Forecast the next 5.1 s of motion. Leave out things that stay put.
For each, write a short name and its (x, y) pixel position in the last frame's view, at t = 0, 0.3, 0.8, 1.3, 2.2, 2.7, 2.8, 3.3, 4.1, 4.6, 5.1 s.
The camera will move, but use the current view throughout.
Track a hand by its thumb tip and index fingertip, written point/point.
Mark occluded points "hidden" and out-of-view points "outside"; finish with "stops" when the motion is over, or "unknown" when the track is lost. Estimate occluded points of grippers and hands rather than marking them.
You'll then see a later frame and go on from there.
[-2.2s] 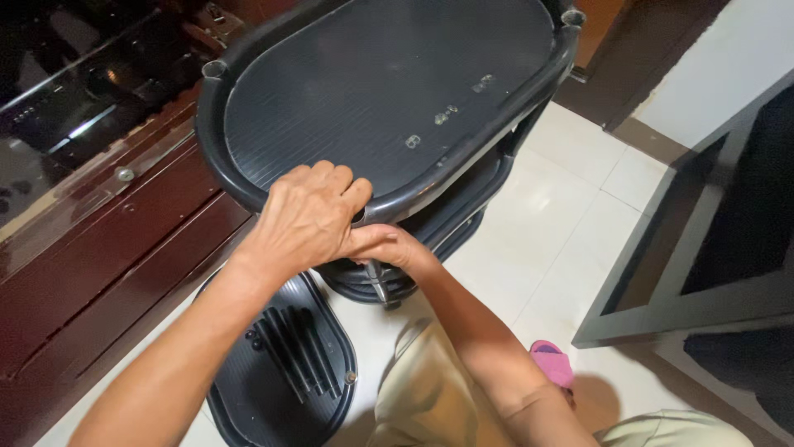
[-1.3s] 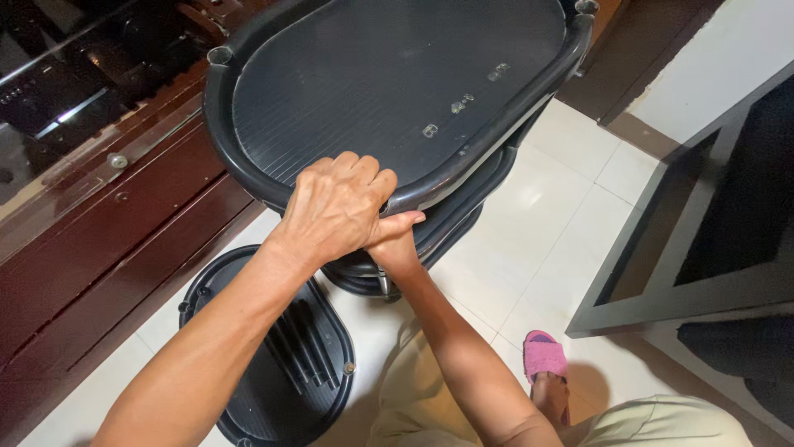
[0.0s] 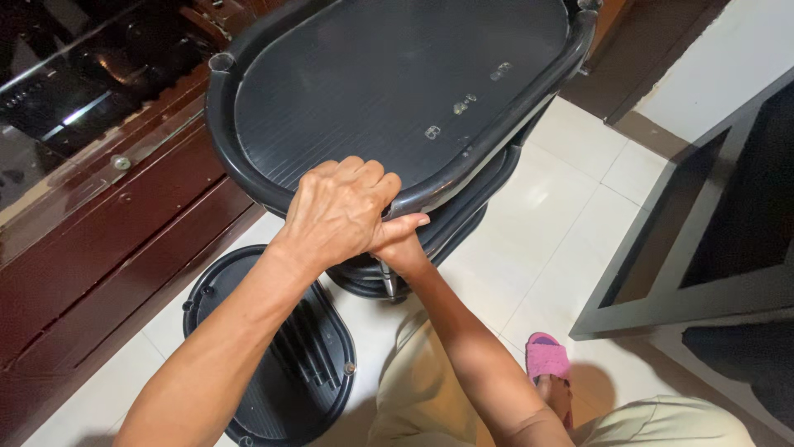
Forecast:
left hand: (422, 222)/(377, 201) (423, 223)/(377, 201) (425, 222)/(376, 202) (424, 227)/(379, 203) (426, 227)/(387, 199) (428, 224)/(387, 200) (428, 224)/(386, 203) (432, 222)/(388, 197) (434, 215)/(387, 197) stops
right hand: (360, 235)/(361, 221) (357, 222)/(362, 210) (368, 259)/(361, 247) (361, 238)/(358, 221) (378, 250)/(378, 246) (370, 218)/(377, 210) (368, 222)/(375, 218) (371, 263)/(365, 246) (372, 256)/(372, 239) (369, 239)/(373, 230) (371, 247)/(380, 230)

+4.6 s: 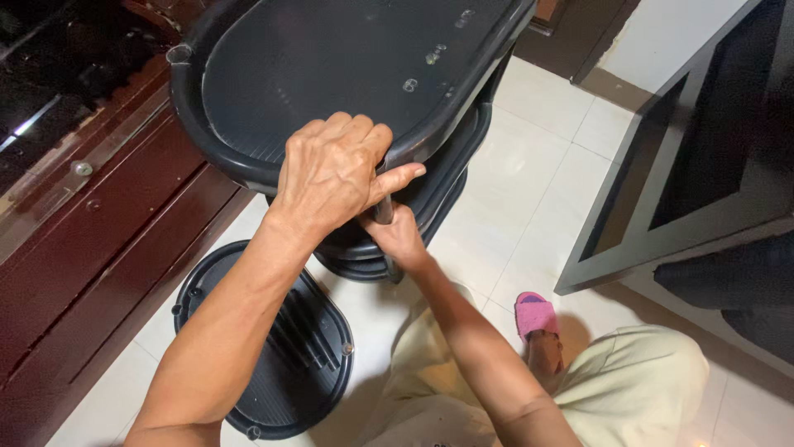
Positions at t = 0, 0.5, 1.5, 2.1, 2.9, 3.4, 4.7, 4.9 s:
left hand: (420, 171)/(368, 163) (421, 173)/(370, 160) (381, 194)/(362, 148) (350, 193)/(339, 159) (347, 194)/(337, 163) (333, 179)/(323, 150) stops
right hand: (357, 213)/(359, 204) (360, 220)/(366, 202) (367, 205)/(370, 184) (378, 212)/(376, 182) (380, 218)/(370, 196) (366, 206)/(374, 193) (373, 197)/(373, 160) (373, 193)/(374, 156)

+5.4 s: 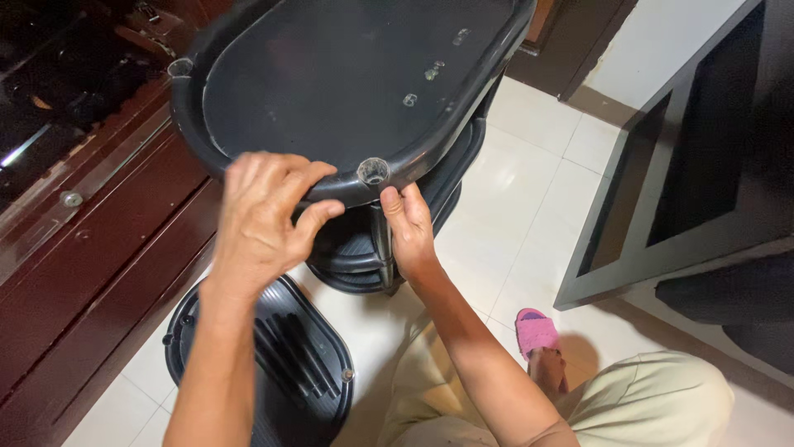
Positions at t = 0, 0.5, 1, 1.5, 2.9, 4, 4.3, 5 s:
black plastic tiered trolley: (354, 97) (352, 99) (358, 97) (389, 99) (422, 108) (415, 104) (413, 93) (400, 84)
left hand: (342, 208)/(324, 172) (290, 215)/(267, 171) (279, 204)/(257, 166) (398, 219)/(370, 185) (400, 239)/(380, 200) (284, 153)/(305, 128) (301, 160)/(324, 132) (384, 182)/(366, 149)
right hand: (389, 187)/(376, 168) (399, 187)/(377, 181) (411, 183)/(388, 174) (521, 159)/(485, 159) (491, 217)/(490, 183) (518, 186)/(508, 163) (541, 159)/(528, 139) (542, 170)/(509, 155)

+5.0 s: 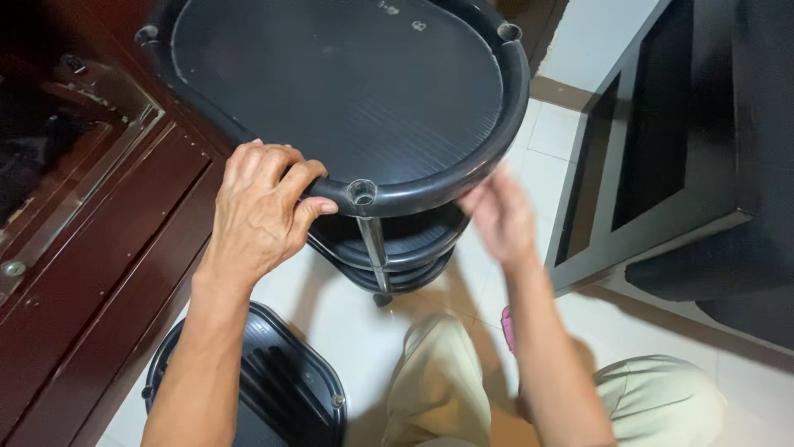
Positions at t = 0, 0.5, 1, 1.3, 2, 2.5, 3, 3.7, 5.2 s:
black plastic tiered trolley: (347, 102) (334, 102) (301, 107) (301, 106) (290, 105) stops
left hand: (343, 202)/(321, 170) (394, 195)/(369, 171) (409, 200)/(380, 175) (410, 199)/(381, 174) (422, 196)/(401, 168) (431, 190)/(394, 175) (428, 192)/(396, 176) (427, 191)/(396, 175) (440, 188)/(398, 175)
right hand: (502, 171)/(469, 159) (399, 213)/(393, 188) (395, 204)/(399, 190) (394, 198)/(397, 192) (395, 228)/(388, 217) (390, 231)/(386, 224) (384, 223)/(387, 217) (391, 238)/(387, 221) (385, 218)/(390, 208)

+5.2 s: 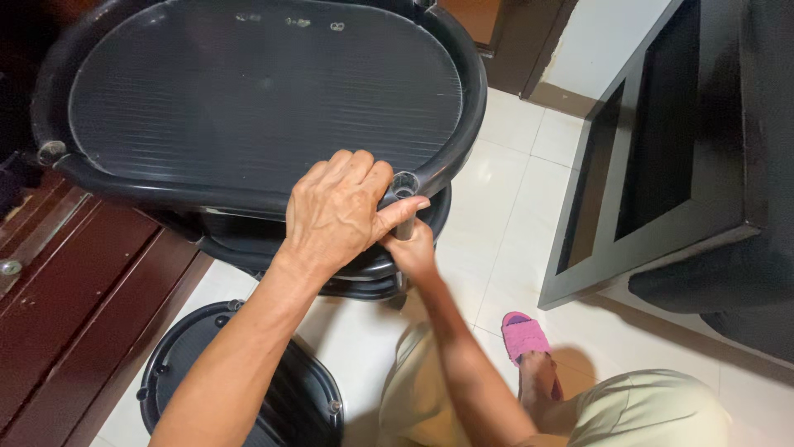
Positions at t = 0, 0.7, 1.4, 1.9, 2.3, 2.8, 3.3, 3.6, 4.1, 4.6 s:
black plastic tiered trolley: (270, 117) (273, 116) (270, 116) (269, 119) (270, 125) (270, 130) (269, 131) stops
left hand: (425, 204)/(381, 190) (426, 201)/(382, 188) (423, 205)/(379, 193) (422, 210)/(375, 198) (420, 214)/(371, 199) (420, 220)/(369, 203) (416, 218)/(365, 206) (418, 215)/(368, 206) (420, 216)/(368, 203) (420, 208)/(368, 196)
right hand: (374, 229)/(380, 219) (378, 227)/(379, 224) (377, 224)/(382, 216) (378, 259)/(371, 244) (371, 245)/(374, 233) (375, 234)/(379, 228) (371, 258)/(370, 243) (380, 263)/(368, 237) (374, 231)/(381, 226) (377, 249)/(371, 223)

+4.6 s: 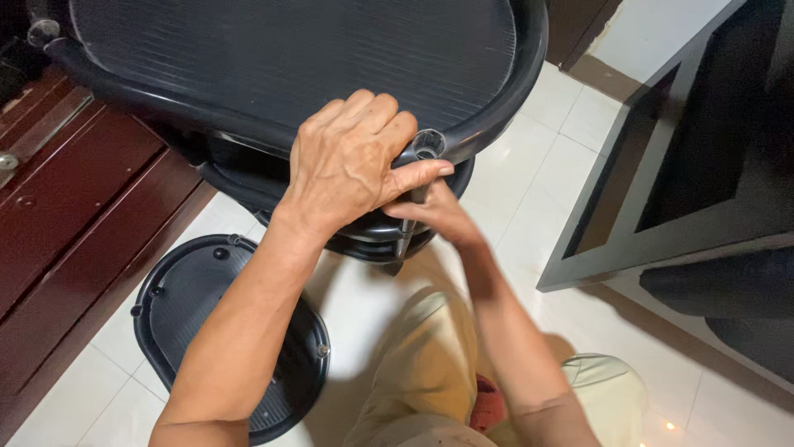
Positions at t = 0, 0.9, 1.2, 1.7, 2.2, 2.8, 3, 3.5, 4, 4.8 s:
black plastic tiered trolley: (295, 68) (290, 65) (297, 63) (294, 63) (297, 62) (301, 44) (297, 34) (290, 42) (294, 43) (296, 63)
left hand: (449, 171)/(394, 149) (449, 170)/(393, 151) (447, 168)/(390, 151) (450, 166)/(394, 142) (449, 163)/(393, 142) (454, 133)/(391, 114) (451, 105)/(388, 88) (443, 128)/(383, 109) (438, 126)/(373, 108) (447, 148)/(395, 128)
right hand: (390, 211)/(387, 183) (390, 176)/(397, 180) (395, 212)/(390, 187) (385, 190)/(392, 182) (381, 187)/(387, 181) (385, 180)/(383, 171) (378, 184)/(382, 162) (377, 180)/(380, 170) (383, 181)/(385, 167) (383, 185)/(389, 187)

